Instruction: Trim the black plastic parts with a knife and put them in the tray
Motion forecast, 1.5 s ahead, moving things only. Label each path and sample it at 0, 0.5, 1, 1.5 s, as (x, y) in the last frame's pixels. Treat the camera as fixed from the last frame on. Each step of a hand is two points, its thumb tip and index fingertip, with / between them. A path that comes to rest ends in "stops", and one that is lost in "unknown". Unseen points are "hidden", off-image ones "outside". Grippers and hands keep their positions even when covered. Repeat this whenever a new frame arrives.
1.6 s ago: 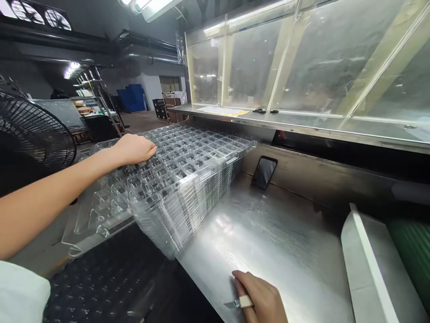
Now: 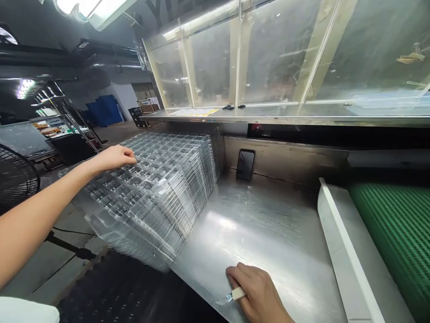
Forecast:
left hand: (135, 162)/(130, 164) (136, 160)/(129, 161) (181, 137)/(179, 131) (183, 137)/(180, 137)

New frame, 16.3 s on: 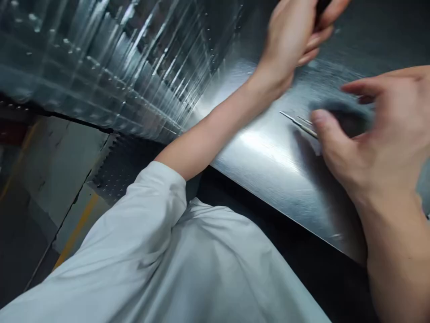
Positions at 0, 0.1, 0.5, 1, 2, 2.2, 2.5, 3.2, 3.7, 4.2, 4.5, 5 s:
metal utility knife with taped handle: (310, 131) (317, 130) (341, 117) outside outside outside hidden outside outside outside outside outside
small black plastic part: hidden hidden (334, 18) (385, 9) (429, 71) outside outside outside outside outside outside outside
right hand: (307, 116)/(347, 88) (300, 124)/(339, 99) (337, 114)/(339, 118) outside outside/(416, 88) outside outside outside outside/(420, 89) outside/(418, 98) outside/(417, 96) outside/(418, 102)

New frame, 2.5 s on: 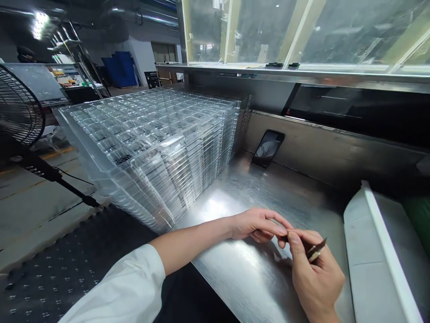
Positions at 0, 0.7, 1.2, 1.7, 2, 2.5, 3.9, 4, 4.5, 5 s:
metal utility knife with taped handle: (314, 254) (315, 249) (299, 241) (296, 241) (295, 240) (298, 242) (317, 251) (320, 251) (297, 247) (286, 247)
small black plastic part: (284, 238) (289, 229) (287, 216) (289, 218) (288, 217) (289, 219) (286, 220) (283, 216) (262, 206) (279, 217)
left hand: (290, 234)/(294, 232) (292, 230)/(293, 229) (290, 218)/(287, 213) (290, 220)/(287, 216) (291, 219)/(287, 215) (291, 221)/(287, 217) (291, 224)/(286, 224) (288, 219)/(283, 219) (265, 202)/(265, 205) (282, 215)/(281, 220)
right hand: (291, 232)/(288, 235) (296, 228)/(298, 223) (289, 230)/(283, 233) (291, 232)/(284, 238) (291, 232)/(283, 237) (292, 232)/(284, 239) (301, 233)/(297, 243) (302, 234)/(299, 235) (282, 232)/(278, 227) (272, 234)/(271, 228)

